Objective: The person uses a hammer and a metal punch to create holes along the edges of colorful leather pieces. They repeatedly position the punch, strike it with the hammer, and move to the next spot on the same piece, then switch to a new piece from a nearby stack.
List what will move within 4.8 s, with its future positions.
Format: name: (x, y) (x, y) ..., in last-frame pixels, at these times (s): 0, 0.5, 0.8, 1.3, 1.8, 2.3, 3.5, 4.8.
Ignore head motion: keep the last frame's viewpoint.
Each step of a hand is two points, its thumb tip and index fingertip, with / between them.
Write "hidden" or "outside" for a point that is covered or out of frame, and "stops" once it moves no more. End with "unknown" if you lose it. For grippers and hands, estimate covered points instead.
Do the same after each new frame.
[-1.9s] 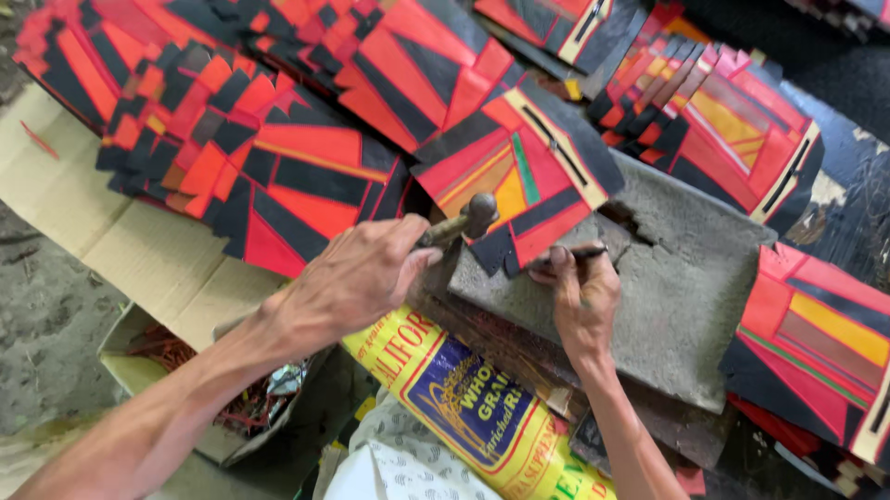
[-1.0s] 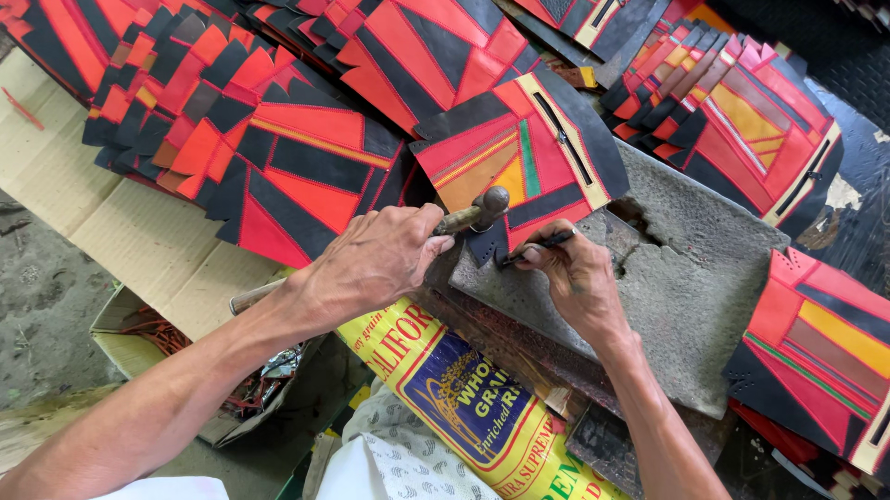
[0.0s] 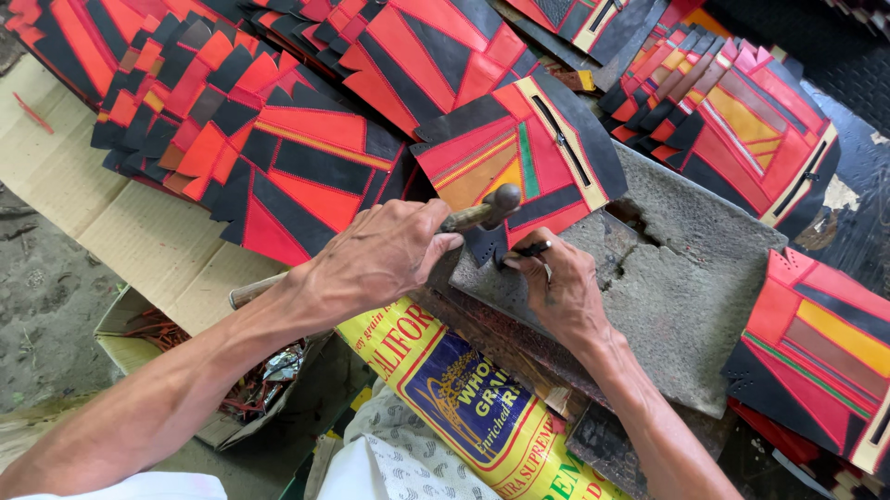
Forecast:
ball-peen hammer with wooden handle: (462, 219) (513, 246) (483, 229) (481, 230) (516, 228) (560, 204) (496, 221) (491, 227)
dark metal hole punch: (528, 251) (538, 242) (544, 236) (542, 239) (529, 244) hidden (529, 239) (525, 241)
left hand: (463, 240)/(436, 229) (531, 259)/(505, 229) (475, 259)/(445, 244) (471, 261)/(441, 245) (497, 272)/(480, 242) (546, 252)/(526, 219) (489, 253)/(457, 231) (480, 257)/(448, 240)
right hand: (520, 254)/(522, 251) (519, 255)/(506, 244) (527, 240)/(526, 232) (527, 242)/(526, 237) (518, 250)/(512, 234) (515, 245)/(508, 239) (517, 240)/(514, 233) (523, 233)/(516, 225)

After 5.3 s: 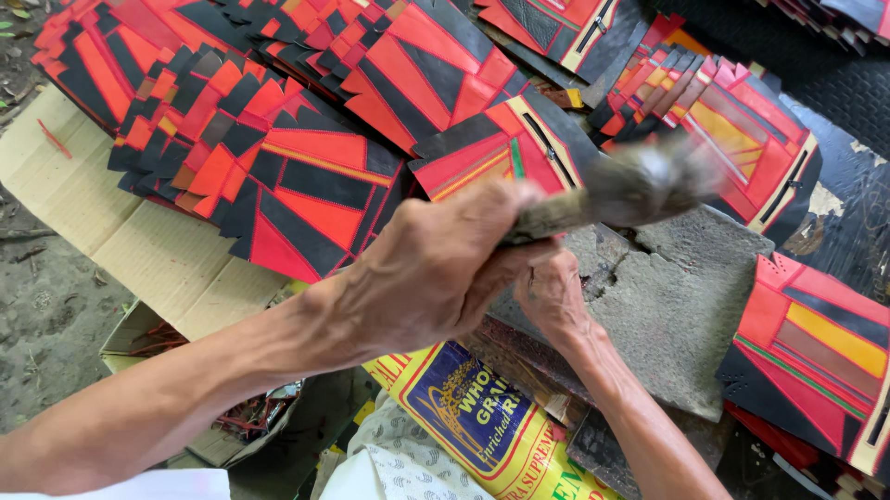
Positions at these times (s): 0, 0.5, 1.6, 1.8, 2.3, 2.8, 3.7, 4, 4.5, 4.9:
ball-peen hammer with wooden handle: (548, 215) (442, 248) (384, 255) (409, 262) (434, 276) (411, 257) (422, 186) (408, 190) (410, 195) (415, 256)
dark metal hole punch: (529, 260) (539, 270) (876, 455) outside outside outside (626, 210) (584, 273) (553, 263) (551, 270)
patchwork leather piece with green stripe: (501, 156) (501, 156) (703, 241) (808, 353) (794, 349) stops
patchwork leather piece with white stripe: (744, 144) (744, 144) (744, 144) (744, 144) (740, 149) (809, 71) (518, 207) (508, 197) (508, 196) (506, 191)
left hand: (550, 240)/(532, 209) (440, 270)/(418, 268) (397, 257)/(395, 234) (422, 271)/(418, 257) (451, 276)/(440, 252) (435, 275)/(423, 261) (460, 201)/(437, 188) (449, 201)/(424, 191) (446, 202)/(422, 202) (454, 264)/(440, 242)
right hand: (508, 246)/(504, 241) (524, 267)/(513, 243) (805, 317)/(834, 281) (888, 458)/outside (752, 198)/(796, 213) (866, 102)/outside (634, 181)/(619, 193) (555, 278)/(576, 267) (549, 256)/(548, 260) (548, 264)/(547, 268)

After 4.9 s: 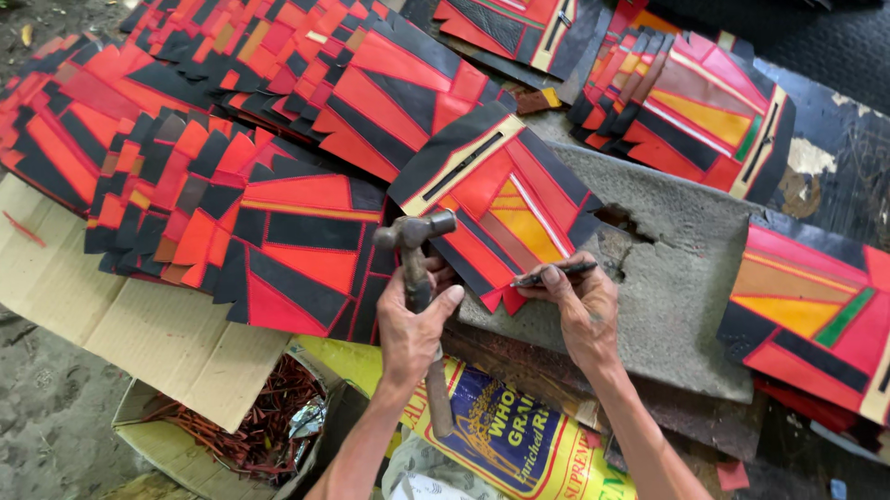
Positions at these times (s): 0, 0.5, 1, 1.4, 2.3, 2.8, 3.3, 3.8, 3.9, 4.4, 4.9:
ball-peen hammer with wooden handle: (417, 285) (455, 279) (452, 284) (445, 292) (449, 295) (448, 295) (447, 290) (446, 291) (445, 290) (378, 295) (384, 298)
dark metal hole punch: (556, 275) (556, 264) (563, 270) (558, 278) (545, 272) (543, 276) (539, 270) (533, 264) stops
left hand: (457, 286)/(439, 265) (486, 287)/(463, 271) (484, 290)/(462, 283) (482, 295)/(458, 294) (486, 298)/(461, 294) (487, 298)/(462, 296) (485, 296)/(460, 295) (485, 294)/(457, 293) (480, 293)/(458, 288) (417, 297)/(405, 287) (421, 304)/(409, 293)
right hand: (552, 269)/(552, 272) (553, 259)/(552, 263) (559, 264)/(556, 266) (550, 275)/(549, 275) (533, 272)/(534, 273) (524, 283)/(526, 276) (517, 278)/(521, 275) (511, 274)/(518, 271) (511, 270)/(518, 269) (518, 262)/(517, 267) (521, 269)/(517, 269)

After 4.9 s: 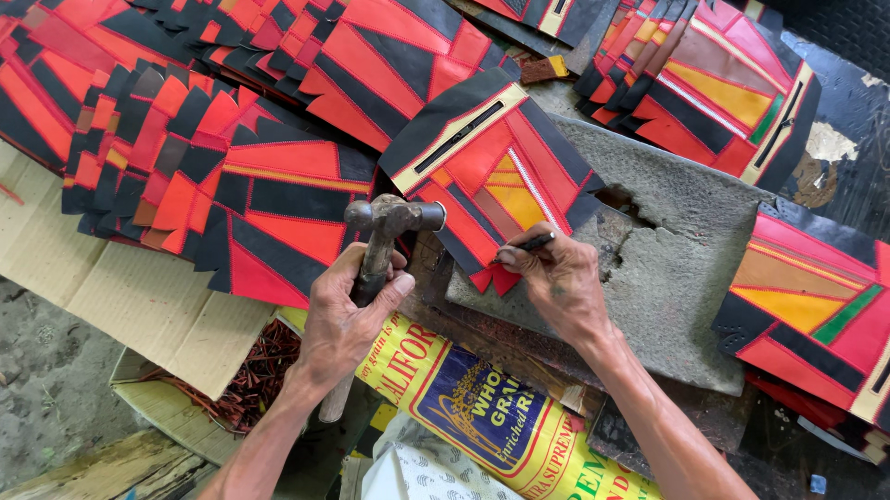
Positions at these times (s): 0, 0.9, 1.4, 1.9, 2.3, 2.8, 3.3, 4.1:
ball-peen hammer with wooden handle: (371, 274) (474, 258) (467, 262) (478, 258) (480, 253) (445, 251) (438, 256) (437, 255)
dark metal hole punch: (528, 244) (522, 244) (520, 246) (516, 247) (508, 246) (526, 241) (543, 254) (541, 254)
left hand: (409, 281)/(397, 270) (488, 298)/(483, 255) (474, 296)/(467, 262) (478, 295)/(471, 259) (484, 276)/(469, 250) (442, 278)/(421, 264) (433, 282)/(414, 272) (433, 281)/(415, 273)
right hand: (516, 249)/(512, 249) (509, 251)/(507, 238) (501, 248)/(505, 226) (499, 252)/(509, 249) (502, 259)/(504, 247) (508, 237)/(520, 246) (528, 258)/(528, 257) (522, 261)/(526, 260)

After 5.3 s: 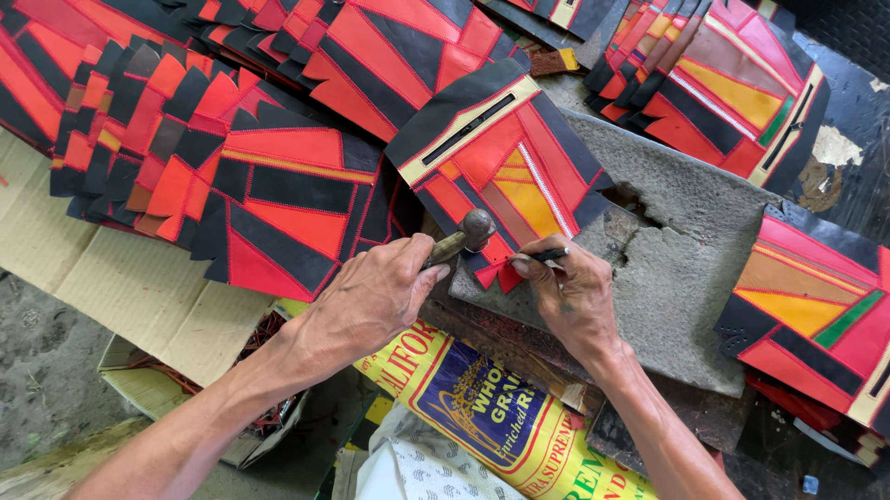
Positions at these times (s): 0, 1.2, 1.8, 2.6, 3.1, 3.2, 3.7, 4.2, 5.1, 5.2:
ball-peen hammer with wooden handle: (444, 249) (493, 249) (444, 255) (444, 255) (443, 256) (442, 255) (445, 255) (443, 255) (451, 265) (459, 270)
dark metal hole punch: (541, 256) (528, 251) (541, 254) (541, 256) (537, 257) (536, 257) (543, 267) (530, 263) (523, 258) (522, 258)
left hand: (440, 275)/(423, 263) (476, 279)/(457, 262) (437, 282)/(419, 271) (439, 283)/(418, 272) (438, 284)/(419, 272) (438, 284)/(419, 272) (437, 281)/(418, 270) (439, 283)/(418, 272) (447, 296)/(421, 282) (454, 303)/(427, 289)
right hand: (520, 262)/(527, 258) (516, 257)/(517, 234) (525, 259)/(527, 259) (522, 257)/(523, 258) (517, 261)/(520, 257) (517, 261)/(520, 258) (528, 267)/(524, 266) (514, 270)/(515, 267) (504, 263)/(509, 261) (500, 264)/(511, 259)

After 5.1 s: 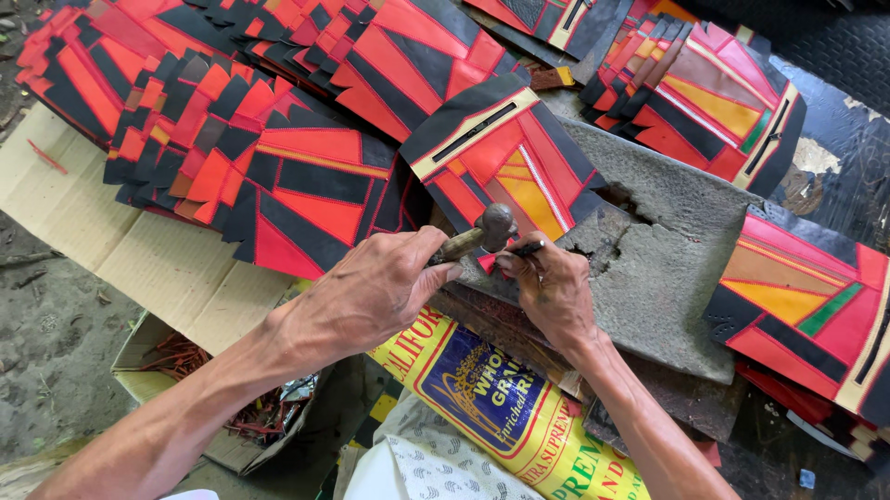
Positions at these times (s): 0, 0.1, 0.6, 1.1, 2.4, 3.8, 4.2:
ball-peen hammer with wooden handle: (456, 246) (463, 248) (499, 251) (466, 236) (441, 239) (478, 233) (447, 244)
dark metal hole punch: (523, 250) (522, 251) (526, 247) (529, 243) (539, 245) (520, 247) (549, 246)
left hand: (452, 274)/(429, 261) (458, 278)/(433, 265) (509, 259)/(487, 243) (461, 264)/(441, 252) (440, 259)/(414, 260) (468, 257)/(444, 248) (444, 268)/(421, 262)
right hand: (505, 255)/(510, 253) (502, 256)/(512, 252) (503, 261)/(503, 256) (516, 247)/(521, 243) (524, 249)/(523, 250) (503, 252)/(514, 241) (534, 251)/(534, 254)

